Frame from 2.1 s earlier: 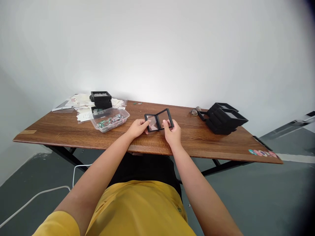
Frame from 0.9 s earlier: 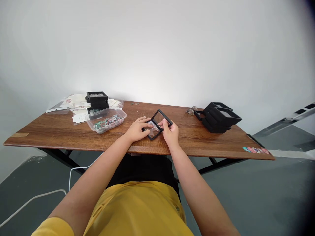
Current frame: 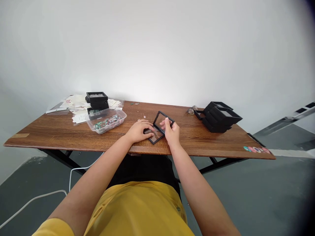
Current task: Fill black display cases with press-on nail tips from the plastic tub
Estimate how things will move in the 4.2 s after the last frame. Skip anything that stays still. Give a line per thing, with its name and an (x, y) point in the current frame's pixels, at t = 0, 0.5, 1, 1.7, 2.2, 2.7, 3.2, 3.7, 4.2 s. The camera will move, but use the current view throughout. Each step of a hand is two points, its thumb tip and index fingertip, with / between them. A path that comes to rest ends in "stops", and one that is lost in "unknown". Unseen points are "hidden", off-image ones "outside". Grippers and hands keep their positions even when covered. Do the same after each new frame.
small glittery pink nail tip: hidden (138, 120) hidden hidden hidden hidden hidden hidden (170, 155)
left hand: (154, 134)/(154, 130) (157, 139)/(154, 135) (145, 123)/(144, 119) (142, 121)/(140, 118) (145, 122)/(143, 117) (145, 122)/(143, 118) (146, 120)/(144, 117) (149, 123)/(146, 117) (173, 162)/(169, 134)
right hand: (164, 118)/(162, 121) (164, 119)/(164, 120) (164, 119)/(166, 118) (163, 119)/(164, 118) (163, 119)/(164, 118) (164, 119)/(164, 118) (159, 120)/(160, 119) (162, 119)/(163, 118) (177, 132)/(178, 129)

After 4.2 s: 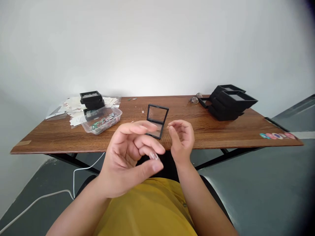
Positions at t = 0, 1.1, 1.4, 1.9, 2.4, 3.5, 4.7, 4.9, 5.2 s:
small glittery pink nail tip: (154, 156) hidden hidden (160, 125) hidden hidden (156, 121) stops
left hand: (161, 163)/(149, 132) (155, 165)/(154, 118) (150, 130)/(160, 119) (157, 121)/(150, 105) (151, 124)/(150, 114) (151, 132)/(152, 133) (140, 111)/(141, 111) (143, 111)/(142, 109) (144, 113)/(144, 112)
right hand: (174, 125)/(175, 121) (152, 150)/(157, 150) unknown

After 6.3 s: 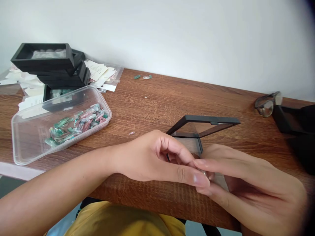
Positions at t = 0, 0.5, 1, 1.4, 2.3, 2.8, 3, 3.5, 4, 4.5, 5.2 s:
shiny silver-pink nail tip: (205, 174) (187, 148) (185, 143) (180, 141) stops
nail tip with green gem: hidden hidden hidden hidden hidden hidden hidden hidden (73, 102) (63, 102) (207, 180)
left hand: (207, 184)/(206, 187) (182, 160)/(173, 148) (172, 159)/(161, 151) (171, 159)/(164, 155) (68, 120)/(80, 108) (82, 120)/(95, 120) (87, 119)/(99, 114) (91, 113)/(92, 117) (65, 106)/(68, 110) (59, 112)/(66, 117) (203, 190)/(201, 197)
right hand: (194, 177)/(191, 166) (189, 150)/(181, 146) (186, 149)/(183, 141) (182, 146)/(181, 142) (187, 147)/(184, 141) (186, 151)/(183, 143) (187, 151)/(183, 143) (187, 152)/(183, 143) (187, 153)/(184, 142) (189, 153)/(185, 142) (199, 178)/(203, 173)

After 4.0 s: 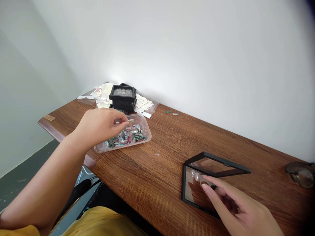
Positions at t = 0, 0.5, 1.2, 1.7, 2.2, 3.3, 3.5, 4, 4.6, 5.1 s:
nail tip with green gem: (130, 121) (134, 124) (221, 210) (207, 196) (203, 192) (192, 178) (194, 180) (200, 201) (198, 193) (194, 183)
left hand: (127, 123)/(124, 124) (133, 129)/(131, 131) (217, 214)/(215, 223) (201, 199)/(205, 203) (197, 195)/(198, 197) (188, 183)/(184, 186) (191, 187)/(186, 193) (197, 203)/(192, 210) (194, 197)/(189, 200) (189, 188)/(185, 191)
right hand: (205, 189)/(202, 179) (207, 189)/(204, 178) (215, 209)/(218, 201) (211, 198)/(209, 196) (209, 195)/(205, 197) (184, 169)/(184, 152) (211, 200)/(204, 182) (204, 202)/(206, 207) (201, 188)/(211, 200) (198, 192)/(197, 184)

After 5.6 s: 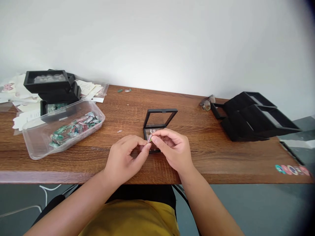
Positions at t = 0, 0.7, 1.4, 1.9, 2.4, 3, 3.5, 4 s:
nail tip with green gem: (150, 138) (162, 133) (159, 133) stops
left hand: (148, 145)/(146, 149) (153, 151)/(155, 151) (153, 152)/(155, 153) (154, 153)/(156, 154) (149, 154)/(153, 150) (82, 127)/(88, 120) unknown
right hand: (152, 137)/(151, 138) (160, 131)/(163, 134) (162, 135)/(157, 132) (159, 132)/(157, 133) (166, 125)/(164, 128) (168, 126)/(167, 127) (168, 123)/(166, 127) (170, 123)/(167, 125)

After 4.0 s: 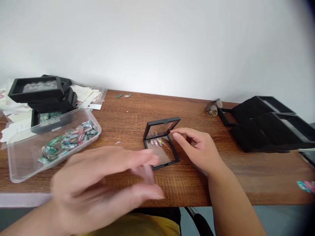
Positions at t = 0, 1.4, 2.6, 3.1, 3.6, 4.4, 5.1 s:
pale mauve nail tip: hidden hidden (171, 145) (171, 140) (166, 142) (165, 142) (163, 139)
right hand: (173, 134)/(170, 135) (166, 166)/(170, 166) (171, 140)/(175, 153) (175, 134)/(171, 146) (168, 143)/(169, 146) (166, 142)/(166, 139) (163, 139)/(168, 145)

